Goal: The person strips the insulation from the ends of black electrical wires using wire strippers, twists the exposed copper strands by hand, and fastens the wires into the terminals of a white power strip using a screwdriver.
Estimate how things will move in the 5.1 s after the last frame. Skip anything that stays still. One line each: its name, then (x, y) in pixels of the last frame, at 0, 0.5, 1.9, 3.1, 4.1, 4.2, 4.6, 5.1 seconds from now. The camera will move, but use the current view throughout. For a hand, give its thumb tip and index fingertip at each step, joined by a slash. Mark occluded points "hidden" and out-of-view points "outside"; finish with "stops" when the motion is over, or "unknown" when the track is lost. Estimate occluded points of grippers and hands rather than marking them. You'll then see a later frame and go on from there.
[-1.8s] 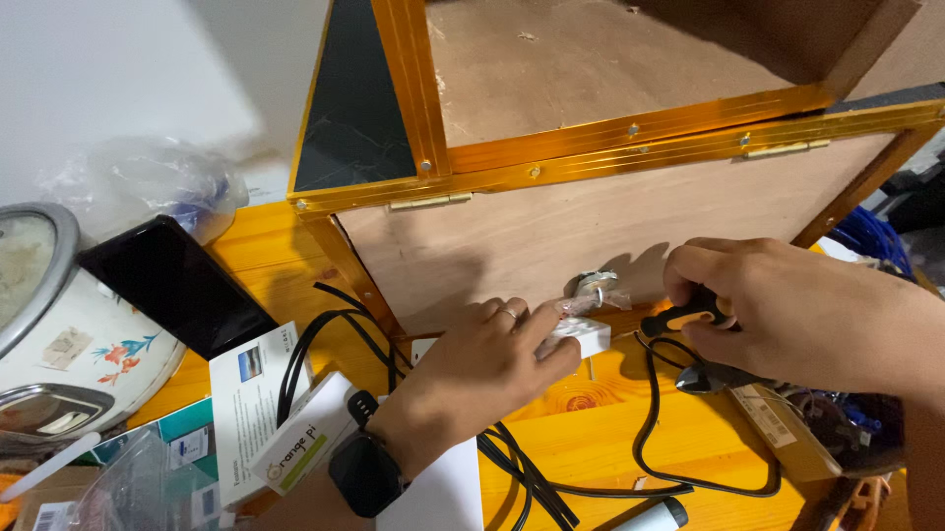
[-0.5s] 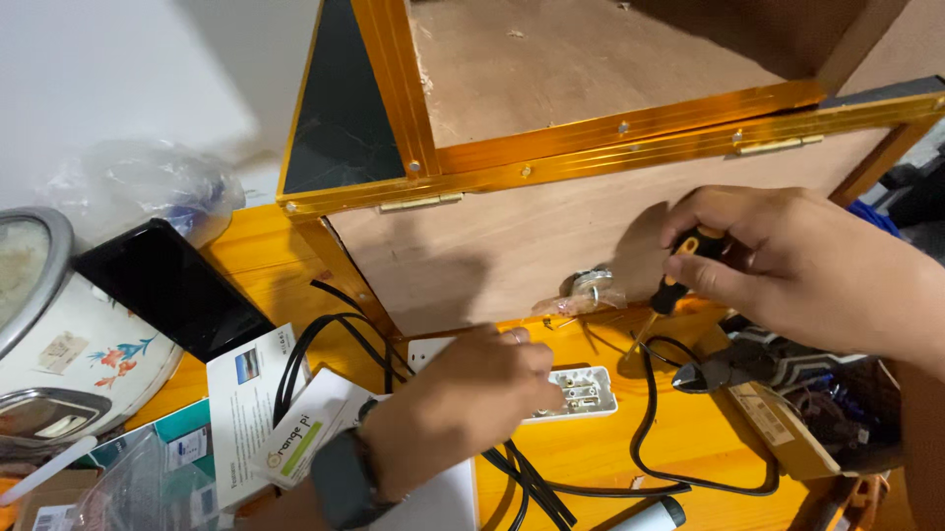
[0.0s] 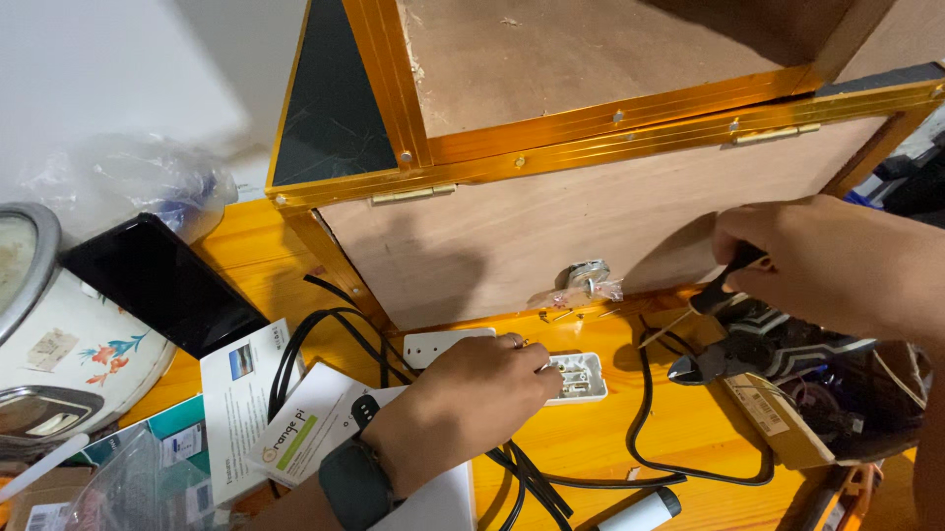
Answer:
white paper booklet: (436, 490) (436, 490) (406, 440) (337, 448) (395, 462) stops
long black two-core wire: (295, 345) (295, 345) (295, 345) (444, 407) (473, 268) (467, 239) (426, 254) (342, 369)
left hand: (526, 399)/(534, 395) (521, 349)/(532, 338) outside/(404, 356) (309, 529)/(324, 383) (352, 307)/(390, 283) (309, 282)/(337, 270) (249, 356)/(240, 308) (550, 362)/(547, 309)
right hand: (743, 286)/(750, 271) (761, 293)/(741, 289) (567, 389)/(563, 353) (541, 448)/(481, 434) (631, 236)/(583, 257) (662, 215)/(623, 243) (677, 216)/(652, 211) (574, 331)/(548, 330)

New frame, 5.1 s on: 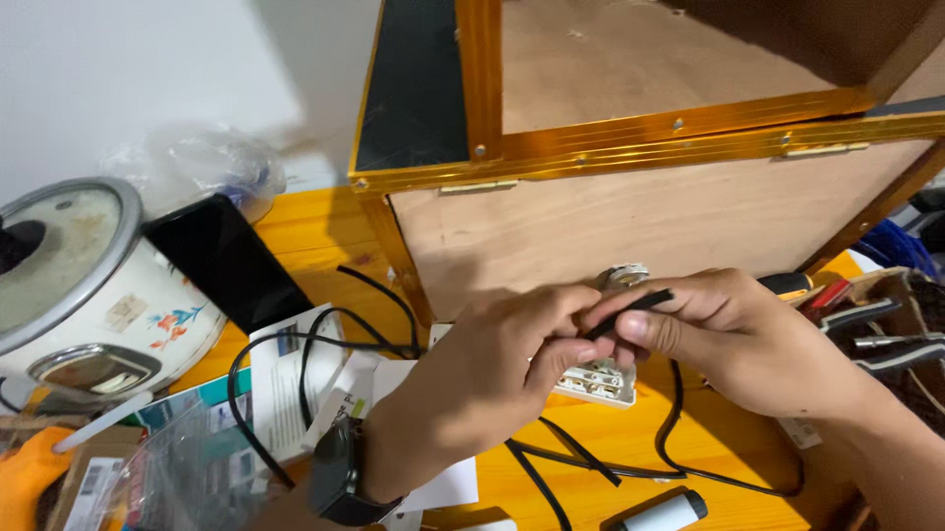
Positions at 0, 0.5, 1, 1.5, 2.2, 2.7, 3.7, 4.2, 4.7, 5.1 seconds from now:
long black two-core wire: (391, 348) (397, 345) (394, 341) (439, 332) (429, 326) (412, 328) (416, 329) (413, 329) (398, 340) (403, 334)
black and grey wire strippers: (856, 332) (764, 368) (775, 321) (714, 304) (665, 286) (627, 288) (639, 306) (619, 288) (670, 263) (653, 268)
left hand: (604, 348)/(602, 299) (566, 312)/(576, 292) (563, 296)/(581, 283) (666, 329)/(651, 286) (612, 289)/(607, 313) (610, 277)/(614, 270) (594, 276)/(595, 289) (579, 256)/(593, 278) (545, 250)/(554, 242) (541, 251)/(550, 238)
right hand: (620, 325)/(591, 324) (768, 401)/(737, 348) (758, 356)/(747, 316) (673, 354)/(647, 263) (730, 309)/(719, 231) (633, 370)/(653, 273) (858, 266)/(872, 262) (658, 412)/(669, 302) (667, 333)/(688, 311) (699, 341)/(653, 295)

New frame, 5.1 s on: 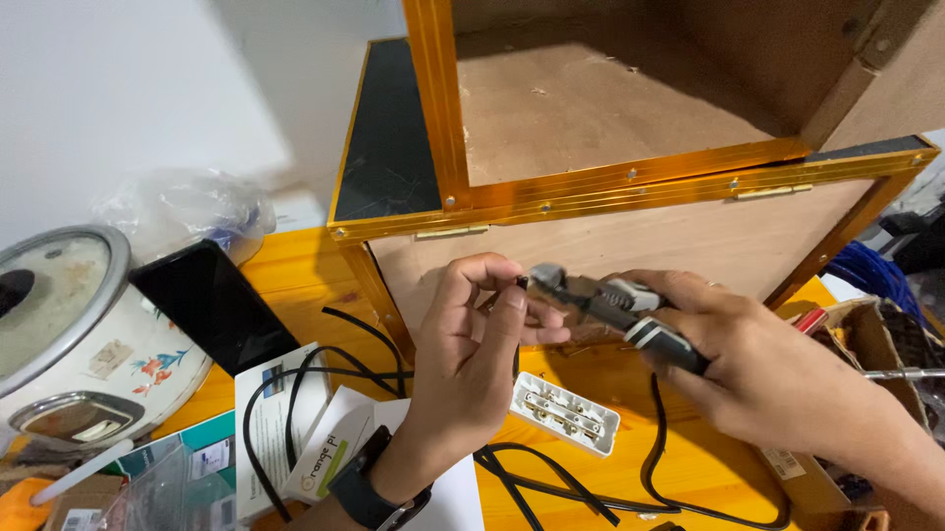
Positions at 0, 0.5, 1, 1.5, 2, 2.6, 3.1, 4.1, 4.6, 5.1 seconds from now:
long black two-core wire: (381, 376) (383, 378) (380, 383) (356, 380) (334, 382) (336, 376) (307, 368) (379, 338) stops
black and grey wire strippers: (617, 307) (606, 322) (604, 327) (619, 323) (622, 348) (615, 341) (647, 326) (648, 294) (627, 307) (629, 301)
left hand: (512, 293)/(521, 280) (519, 300)/(525, 281) (512, 298)/(515, 288) (529, 306)/(521, 296) (522, 312)/(511, 299) (512, 294)/(505, 290) (377, 238)/(403, 239) (579, 336)/(581, 318) (574, 330)/(580, 298) (574, 342)/(582, 305)
right hand: (667, 374)/(623, 330) (663, 388)/(638, 362) (650, 390)/(616, 358) (684, 386)/(639, 348) (672, 429)/(650, 419) (659, 433)/(640, 417) (693, 411)/(671, 396) (689, 385)/(636, 342) (662, 403)/(624, 358) (667, 396)/(605, 347)

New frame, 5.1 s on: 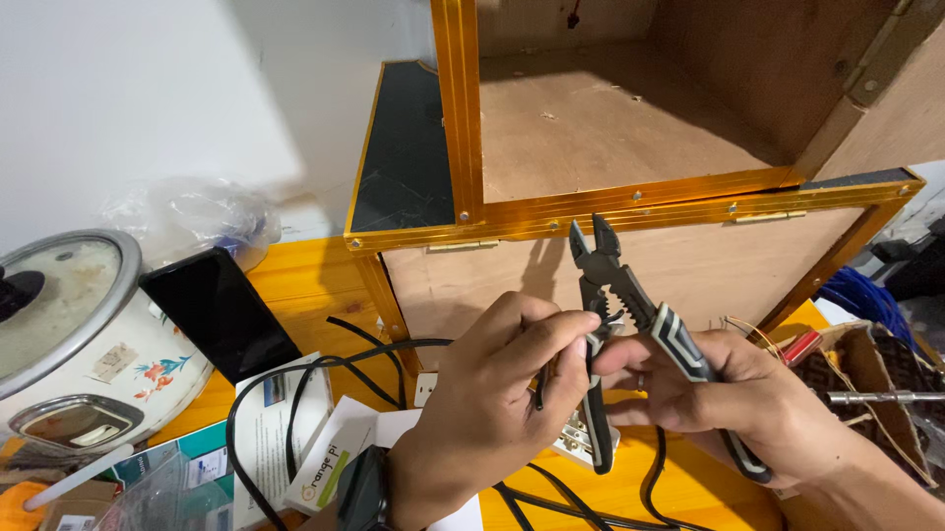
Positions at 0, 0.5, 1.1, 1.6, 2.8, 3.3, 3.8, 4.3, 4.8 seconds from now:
long black two-core wire: (399, 345) (401, 344) (407, 350) (389, 358) (382, 366) (399, 354) (400, 347) (401, 350) (389, 351)
black and grey wire strippers: (631, 317) (620, 322) (630, 328) (613, 355) (652, 303) (624, 328) (613, 332) (613, 332) (603, 343)
left hand: (580, 354)/(590, 318) (582, 353)/(585, 316) (594, 361)/(589, 326) (545, 365)/(544, 361) (561, 318)/(548, 320) (580, 335)/(556, 324) (579, 341)/(570, 323) (577, 348)/(567, 325) (585, 374)/(551, 342)
right hand: (667, 410)/(607, 361) (639, 408)/(603, 366) (640, 414)/(635, 398) (642, 460)/(616, 445) (702, 418)/(624, 305) (650, 421)/(633, 286) (637, 433)/(621, 294) (631, 418)/(599, 297) (632, 426)/(590, 321)

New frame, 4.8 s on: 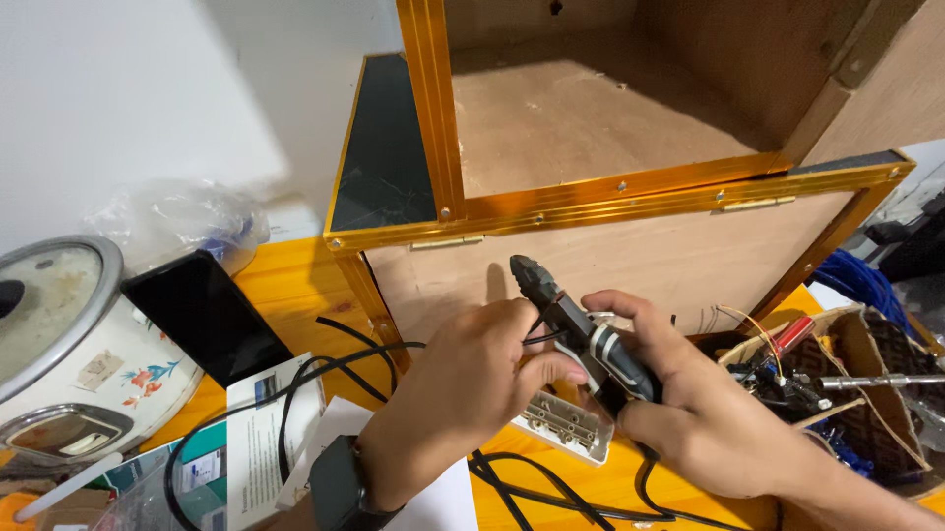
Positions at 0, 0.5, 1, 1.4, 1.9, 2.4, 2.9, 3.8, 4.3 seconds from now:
long black two-core wire: (376, 350) (387, 343) (365, 360) (355, 385) (349, 386) (343, 385) (340, 388) (351, 392) (356, 398)
black and grey wire strippers: (588, 339) (593, 341) (634, 315) (672, 274) (698, 335) (683, 385) (650, 410) stops
left hand: (577, 368)/(542, 336) (565, 358)/(534, 370) (580, 343)/(517, 350) (547, 318)/(522, 299) (548, 331)/(535, 320) (549, 372)/(540, 360) (549, 375)/(554, 361) (556, 385)/(554, 370) (560, 370)/(559, 359)
right hand: (627, 419)/(583, 313) (642, 450)/(624, 405) (655, 445)/(640, 390) (678, 410)/(645, 308) (780, 389)/(723, 358) (742, 421)/(733, 391) (648, 378)/(627, 360) (621, 385)/(628, 390) (614, 367)/(599, 349)

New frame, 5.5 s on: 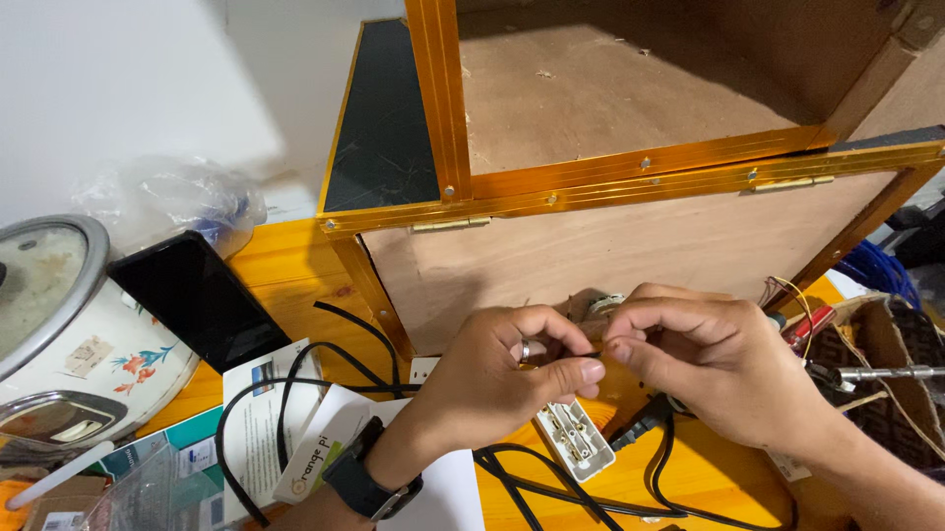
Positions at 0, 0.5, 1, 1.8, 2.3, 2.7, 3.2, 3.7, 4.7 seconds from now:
left hand: (592, 367)/(587, 363) (598, 367)/(593, 354) (585, 339)/(597, 334) (581, 340)/(591, 334) (583, 342)/(593, 345) (588, 345)/(602, 357) (591, 351)/(603, 363) (593, 357)/(596, 357) (584, 349)/(595, 345)
right hand: (613, 351)/(606, 341) (621, 356)/(612, 348) (622, 340)/(607, 336) (639, 322)/(623, 320) (633, 324)/(614, 321) (629, 345)/(623, 324) (623, 355)/(602, 319) (624, 359)/(613, 345) (618, 373)/(596, 321)

